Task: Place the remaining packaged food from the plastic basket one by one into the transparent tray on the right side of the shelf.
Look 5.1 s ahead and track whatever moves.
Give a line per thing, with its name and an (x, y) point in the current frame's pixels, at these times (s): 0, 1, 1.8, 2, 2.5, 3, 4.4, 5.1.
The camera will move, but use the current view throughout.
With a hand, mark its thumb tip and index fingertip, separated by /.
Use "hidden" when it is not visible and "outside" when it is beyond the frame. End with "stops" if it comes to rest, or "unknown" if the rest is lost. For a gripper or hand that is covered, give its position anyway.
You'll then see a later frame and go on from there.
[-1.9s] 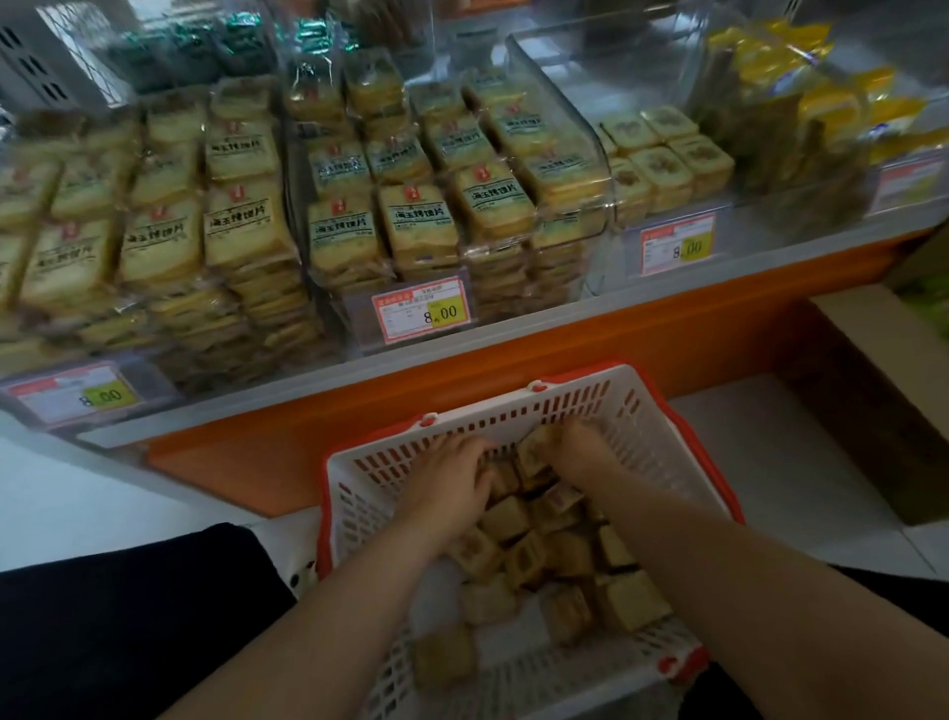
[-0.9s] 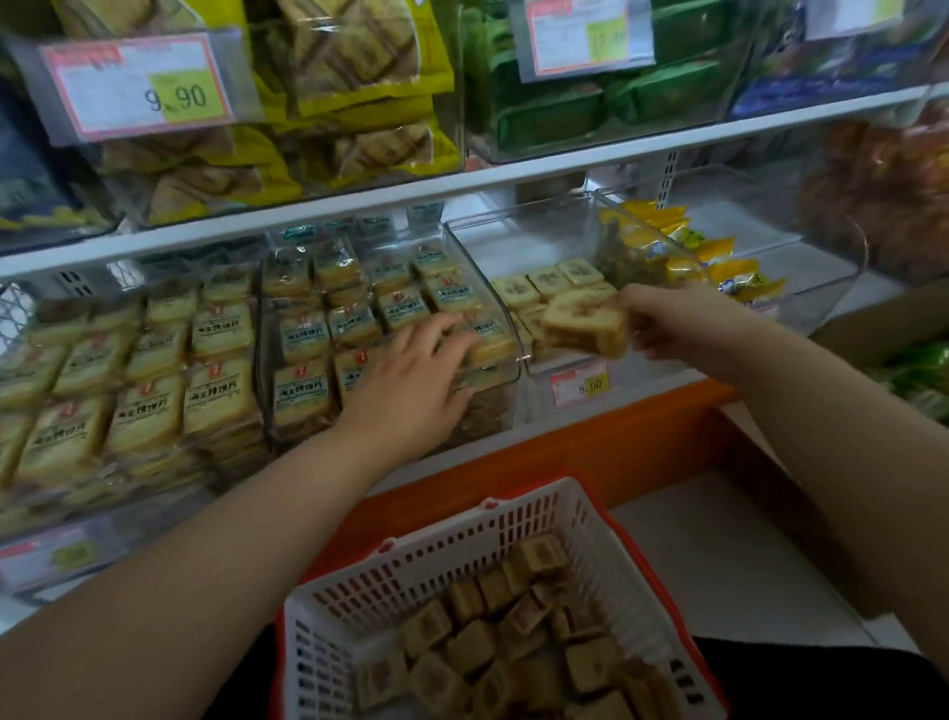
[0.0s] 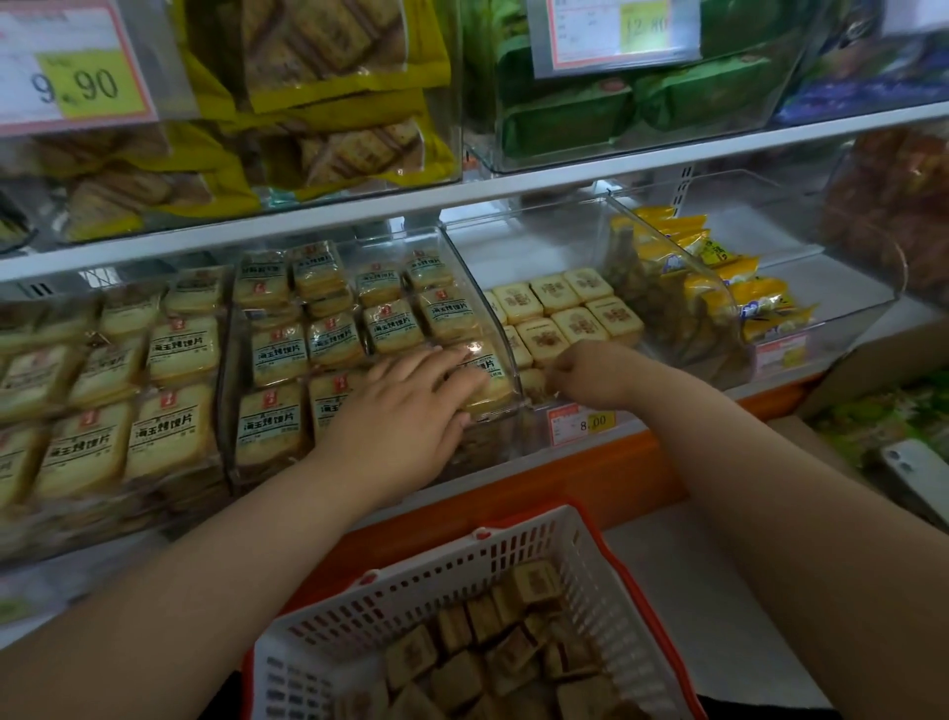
small square biscuit packet: outside outside (422, 719) (451, 693) (568, 511) (594, 338) (565, 380) (565, 380)
left hand: (464, 410)/(481, 375) (465, 633)/(482, 599) outside/(404, 679) outside/(437, 637) (581, 572)/(557, 450) (496, 434)/(499, 371) (473, 684)/(482, 679) outside/(493, 696)
right hand: (545, 368)/(556, 391) (515, 642)/(513, 635) (509, 698)/(516, 686) (502, 659)/(505, 677) (577, 496)/(590, 476) (602, 331)/(617, 323) (543, 648)/(544, 631) (556, 694)/(556, 690)

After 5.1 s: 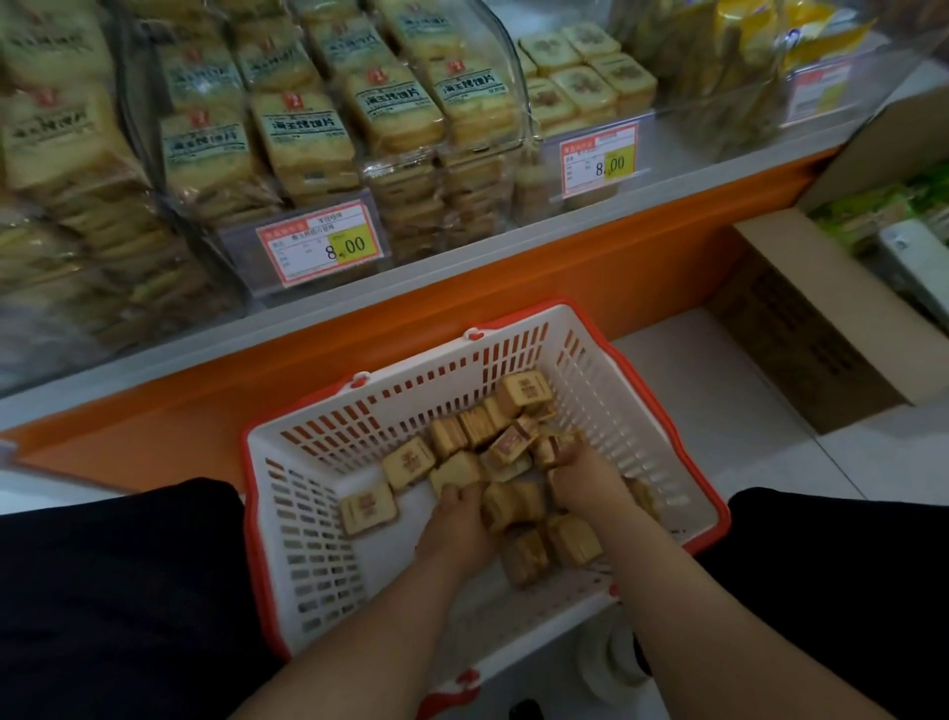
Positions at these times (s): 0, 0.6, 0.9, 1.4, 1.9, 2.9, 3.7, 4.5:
small square biscuit packet: (501, 506) (581, 328) (575, 238) (638, 96) (621, 127) (616, 120) stops
small square biscuit packet: (446, 559) (446, 559) (446, 559) (446, 559) (446, 559) (446, 559) (455, 505) (600, 136)
left hand: (526, 521)/(489, 484) (571, 363)/(584, 236) (543, 240)/(600, 131) (495, 185)/(532, 12) (467, 191)/(529, 35) (418, 556)/(417, 523) (462, 486)/(451, 505) (619, 182)/(524, 81)
right hand: (553, 466)/(551, 466) (605, 300)/(613, 299) (576, 208)/(580, 193) (655, 85)/(668, 58) (660, 102)/(630, 110) (499, 485)/(491, 481) (525, 428)/(518, 438) (613, 150)/(617, 131)

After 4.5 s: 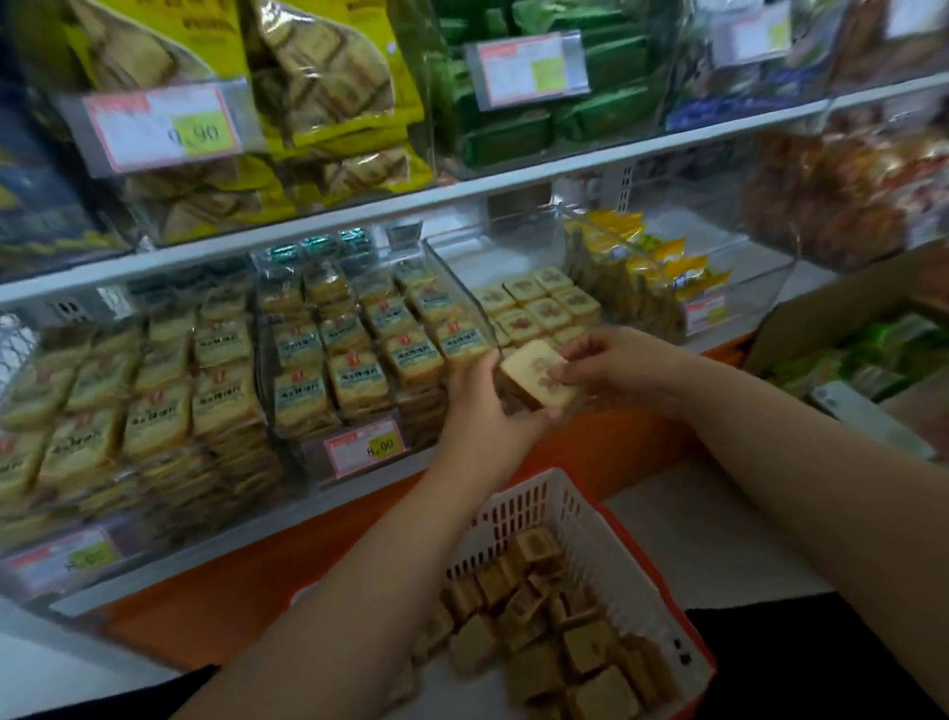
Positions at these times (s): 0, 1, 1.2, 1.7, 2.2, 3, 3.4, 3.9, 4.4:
small square biscuit packet: (540, 374) (611, 321) stops
small square biscuit packet: hidden hidden hidden hidden hidden (528, 601) (547, 556) (559, 440) (581, 302)
left hand: (555, 401)/(492, 342) (603, 332)/(611, 324) (595, 326)/(603, 326) (570, 410)/(583, 400) (508, 601)/(508, 583) (549, 596)/(536, 587) (544, 575)/(546, 562) (557, 460)/(541, 436) (605, 333)/(586, 257)
right hand: (551, 379)/(553, 367) (657, 330)/(658, 331) (652, 337)/(650, 335) (607, 417)/(611, 408) (601, 540)/(610, 516) (614, 542)/(626, 541) (606, 528)/(623, 517) (570, 423)/(582, 432) (613, 287)/(620, 295)

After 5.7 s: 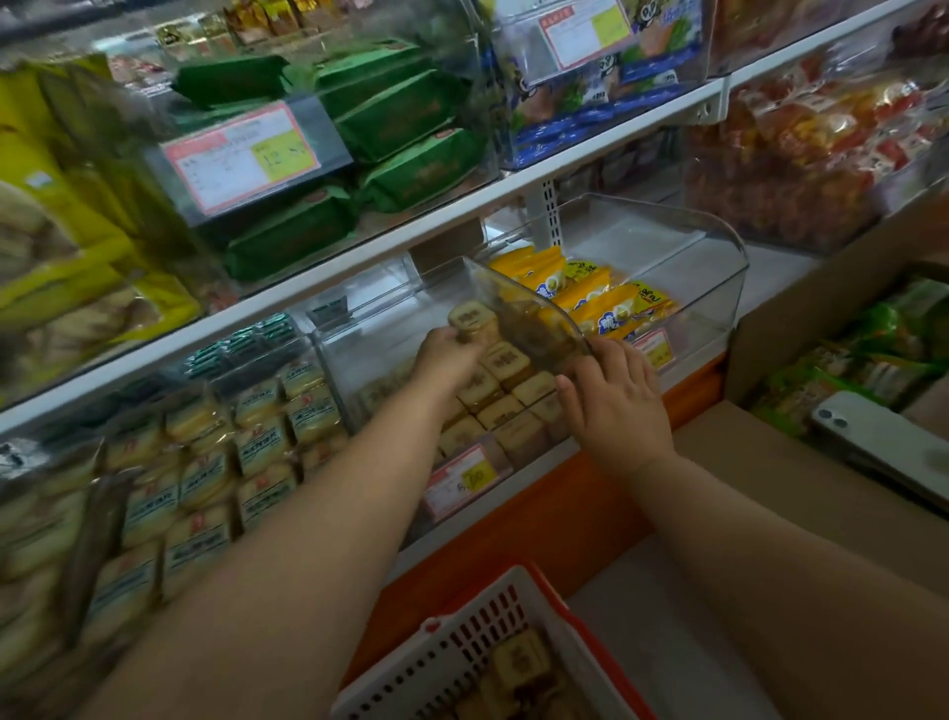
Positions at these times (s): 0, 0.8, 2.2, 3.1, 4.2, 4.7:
small square biscuit packet: hidden hidden (465, 502) (449, 343) (447, 339) (440, 342)
left hand: (488, 332)/(462, 327) outside (495, 600)/(431, 481) (445, 345)/(427, 336) (446, 350)/(424, 326) (443, 518)/(440, 512)
right hand: (566, 378)/(576, 379) (594, 648)/(592, 642) (449, 483)/(453, 490) (540, 351)/(537, 358) (540, 356)/(539, 366) (542, 450)/(542, 434)

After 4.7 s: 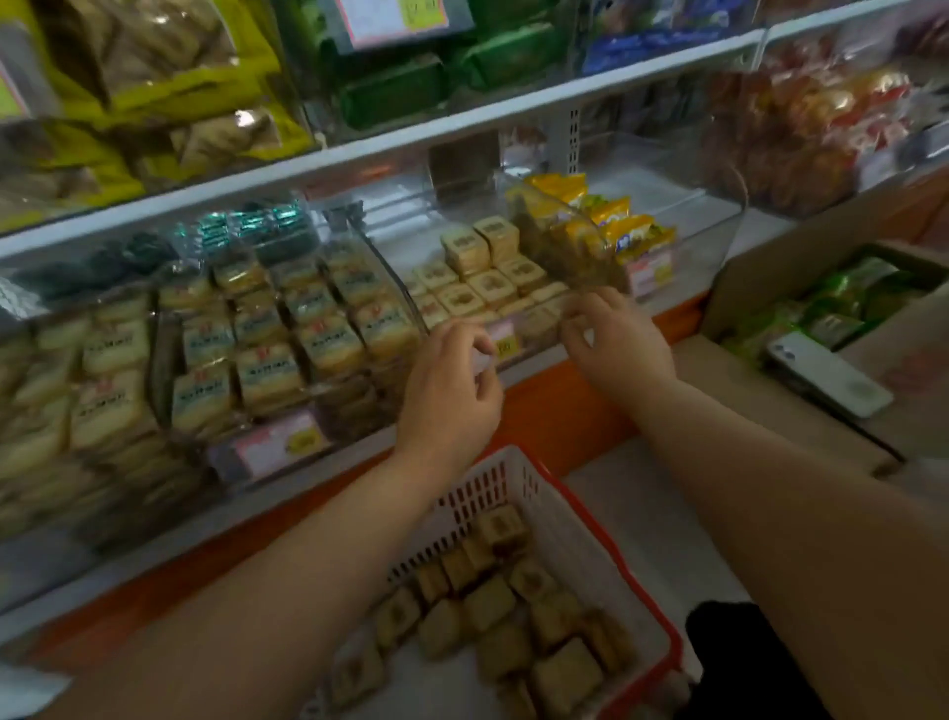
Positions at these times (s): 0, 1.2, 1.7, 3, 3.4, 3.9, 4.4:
small square biscuit packet: (501, 527) (503, 526) (507, 525) (466, 245) (438, 273) (433, 265) (437, 262)
left hand: (489, 362)/(493, 351) (507, 531)/(489, 522) (505, 522)/(496, 517) (485, 271)/(460, 251) (452, 272)/(428, 248) (437, 266)/(430, 252) (441, 245)/(441, 227)
right hand: (568, 327)/(566, 318) (551, 483)/(555, 486) (550, 483)/(555, 485) (456, 278)/(481, 237) (476, 275)/(489, 264) (494, 260)/(496, 266) (497, 260)/(500, 271)

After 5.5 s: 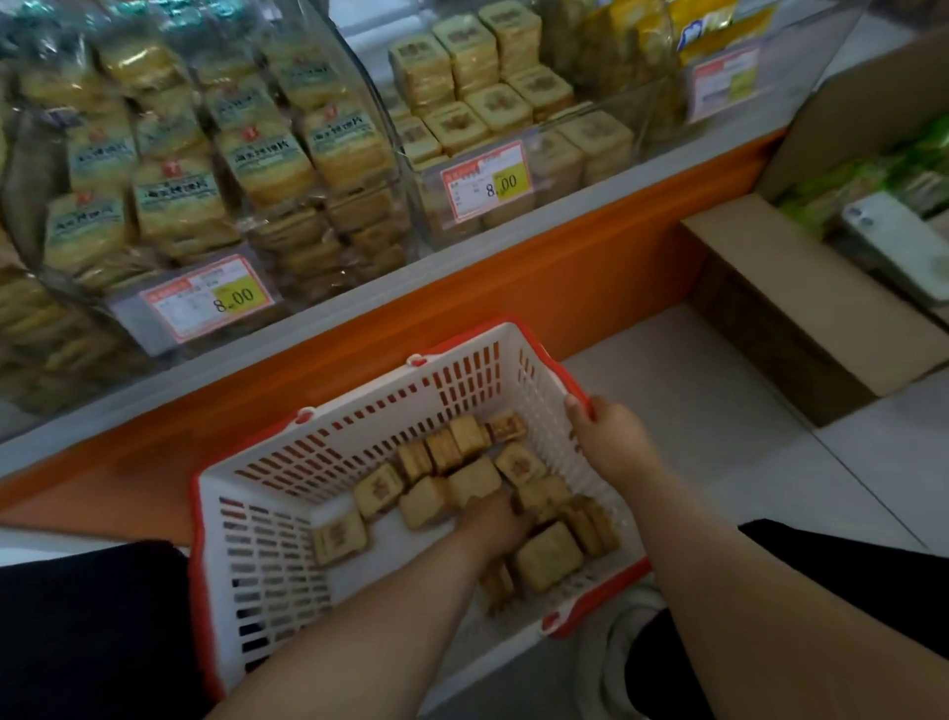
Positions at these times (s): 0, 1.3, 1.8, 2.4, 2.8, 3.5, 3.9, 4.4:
small square biscuit packet: (541, 497) (516, 439) (521, 280) (429, 8) (410, 54) (381, 59) (373, 44) (353, 28)
left hand: (550, 499)/(542, 476) (500, 476)/(497, 444) (504, 336)/(494, 274) (449, 89)/outside (436, 96)/outside (370, 39)/(364, 11) (371, 41)/(369, 22) (428, 121)/(408, 42)
right hand: (568, 394)/(571, 419) (569, 391)/(578, 380) (523, 240)/(525, 248) outside (419, 97)/(418, 80) (395, 85)/(390, 87) (414, 97)/(365, 82) (468, 66)/(441, 69)

